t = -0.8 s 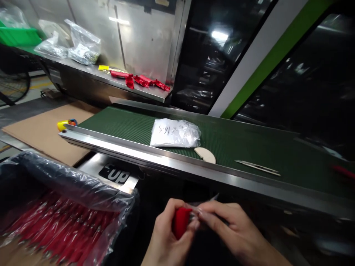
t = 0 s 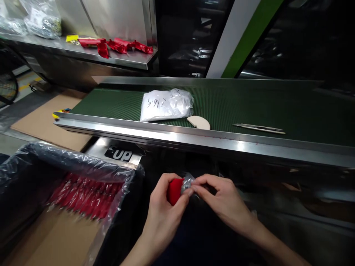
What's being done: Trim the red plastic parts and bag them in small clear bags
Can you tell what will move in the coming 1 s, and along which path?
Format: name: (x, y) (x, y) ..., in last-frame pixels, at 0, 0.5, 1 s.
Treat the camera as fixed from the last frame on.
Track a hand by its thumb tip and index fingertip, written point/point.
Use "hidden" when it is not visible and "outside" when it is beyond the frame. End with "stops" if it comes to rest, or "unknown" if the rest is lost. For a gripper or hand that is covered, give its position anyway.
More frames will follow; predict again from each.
red plastic part: (175, 191) (177, 181) (212, 172)
left hand: (190, 188)/(182, 183) (185, 184)/(181, 175) (178, 181)/(175, 172)
right hand: (193, 187)/(190, 190) (205, 192)/(198, 190) (230, 188)/(228, 182)

